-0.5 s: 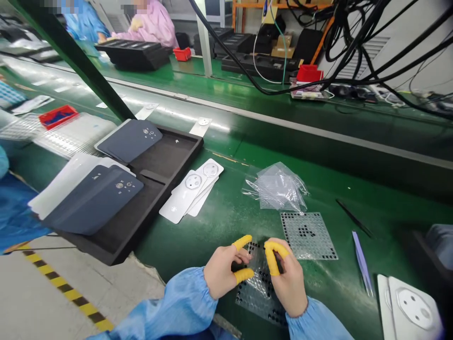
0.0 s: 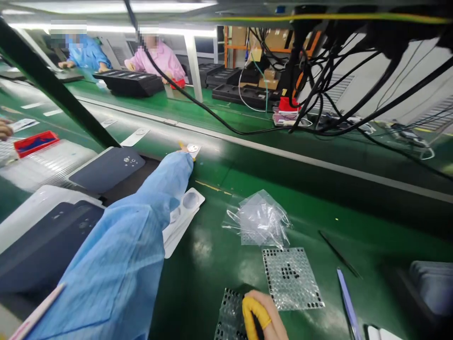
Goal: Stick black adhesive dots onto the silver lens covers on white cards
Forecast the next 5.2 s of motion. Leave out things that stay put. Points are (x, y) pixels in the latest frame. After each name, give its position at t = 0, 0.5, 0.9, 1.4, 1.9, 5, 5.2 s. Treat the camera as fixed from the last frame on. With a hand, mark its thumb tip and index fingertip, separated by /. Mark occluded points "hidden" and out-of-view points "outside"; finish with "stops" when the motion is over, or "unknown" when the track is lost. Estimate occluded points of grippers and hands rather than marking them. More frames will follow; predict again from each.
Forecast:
white card with silver lens cover: (186, 148) (191, 140) (230, 339) outside hidden outside outside
right hand: (253, 309)/(248, 300) (261, 308)/(257, 297) (250, 327)/(244, 319) outside/(224, 331) outside/(242, 309) outside/(249, 337) outside

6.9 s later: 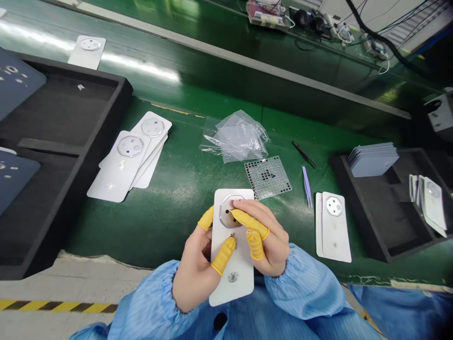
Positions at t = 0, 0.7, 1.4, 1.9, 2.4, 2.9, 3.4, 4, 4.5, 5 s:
white card with silver lens cover: (232, 246) (220, 232) (224, 234) (309, 224) (318, 216) stops
white card with silver lens cover: (87, 52) (87, 52) (87, 52) (87, 52) (87, 52) (87, 52) (87, 52) (87, 52) outside hidden
clear sheet of black adhesive dots: (248, 228) (248, 228) (248, 228) (248, 228) (235, 218) (231, 224) (220, 228) (224, 223) (203, 203) (203, 203)
left hand: (241, 247)/(230, 210) (232, 229)/(222, 205) (226, 220)/(226, 224) (220, 218)/(217, 196) (213, 227)/(216, 221) (222, 218)/(218, 212) (214, 222)/(216, 221) (212, 214)/(215, 217) (156, 68)/(149, 59) unknown
right hand: (250, 234)/(238, 215) (245, 206)/(242, 189) (240, 211)/(240, 194) (311, 210)/(319, 190) (238, 227)/(238, 209) (231, 224)/(224, 216) (225, 225)/(205, 211) (222, 212)/(213, 207) (236, 205)/(229, 197) (247, 194)/(243, 185)

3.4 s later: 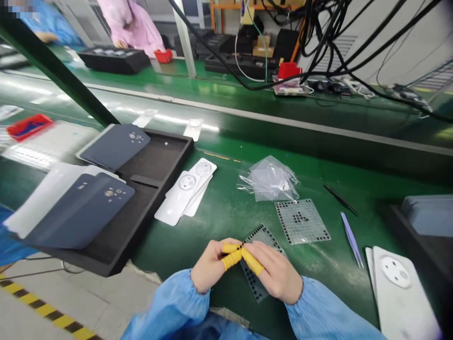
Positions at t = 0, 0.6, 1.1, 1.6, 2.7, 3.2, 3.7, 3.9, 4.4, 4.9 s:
white card with silver lens cover: (193, 129) (193, 129) (203, 123) hidden (255, 254) (258, 252) (255, 250) (258, 256) (258, 251) (261, 255)
clear sheet of black adhesive dots: (260, 262) (259, 261) (239, 237) stops
left hand: (251, 257)/(250, 257) (245, 250)/(247, 254) (215, 135)/(211, 129) unknown
right hand: (260, 263)/(243, 244) (255, 249)/(247, 242) (268, 244)/(262, 235) (281, 234)/(276, 225) (266, 274)/(259, 252) (270, 273)/(262, 249) (273, 271)/(262, 240) (279, 274)/(268, 242) (275, 271)/(263, 249) (271, 273)/(266, 250)

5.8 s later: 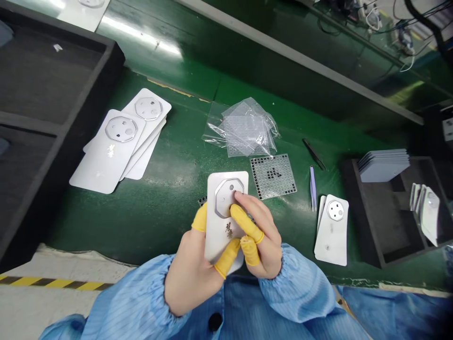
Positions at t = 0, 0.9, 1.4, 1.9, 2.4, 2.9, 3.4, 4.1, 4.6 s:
white card with silver lens cover: (226, 222) (224, 237) (223, 229) (212, 239) (201, 249) (201, 249) (176, 238) (200, 271) (203, 268)
clear sheet of black adhesive dots: (202, 201) hidden hidden (225, 209) (226, 204) (227, 208) (224, 194) stops
left hand: (233, 239)/(221, 203) (236, 232)/(234, 222) (229, 219)/(229, 216) unknown
right hand: (245, 242)/(233, 211) (242, 225)/(252, 208) (243, 223)/(249, 208) (237, 220)/(228, 210) (231, 223)/(221, 219) (219, 208)/(216, 208) (222, 206)/(218, 206) (221, 260)/(211, 246) (220, 269)/(208, 245)

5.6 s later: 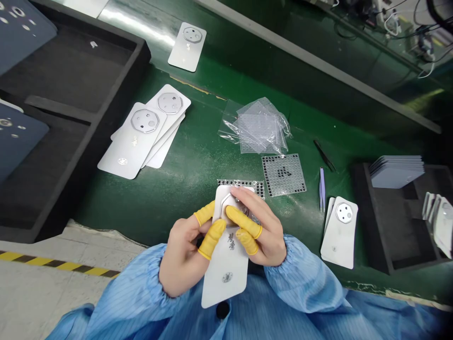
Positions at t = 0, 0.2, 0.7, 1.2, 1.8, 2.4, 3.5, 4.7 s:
white card with silver lens cover: (229, 246) (232, 229) (227, 230) (226, 227) (222, 226) (227, 227) (342, 233) (342, 233)
clear sheet of black adhesive dots: (242, 186) (242, 186) (242, 186) (242, 186) (242, 186) (242, 186) (240, 200) (244, 223)
left hand: (230, 228)/(236, 211) (228, 217)/(234, 200) (230, 218)/(232, 216) (235, 214)/(236, 204) (232, 208)/(231, 205) (239, 218)/(235, 205) (219, 208)/(213, 199) (229, 204)/(235, 184)
right hand: (242, 235)/(229, 211) (252, 214)/(257, 189) (246, 218)/(260, 192) (244, 213)/(259, 187) (237, 210)/(246, 183) (235, 215)/(243, 181) (239, 211)/(235, 201) (238, 205)/(230, 196)

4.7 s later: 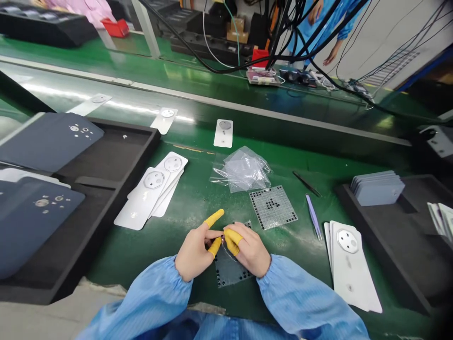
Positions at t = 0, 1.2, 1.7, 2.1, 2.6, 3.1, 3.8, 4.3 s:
white card with silver lens cover: (224, 132) (218, 126) (235, 255) (232, 254) (230, 250) (165, 254) (210, 264) (210, 264)
clear sheet of black adhesive dots: (233, 260) (215, 233) (215, 233) (215, 233) (215, 233) (227, 252) (232, 260) (234, 257)
left hand: (222, 244)/(227, 223) (225, 132)/(220, 129) (249, 274)/(244, 241) (232, 279)/(234, 252) (230, 272)/(234, 241) (176, 246)/(172, 227) (220, 254)/(224, 248) (217, 253)/(224, 246)
right hand: (230, 243)/(221, 235) (258, 231)/(254, 225) (255, 254)/(242, 242) (246, 268)/(236, 250) (239, 262)/(232, 242) (233, 256)/(230, 237) (230, 249)/(223, 246) (224, 246)/(219, 241)

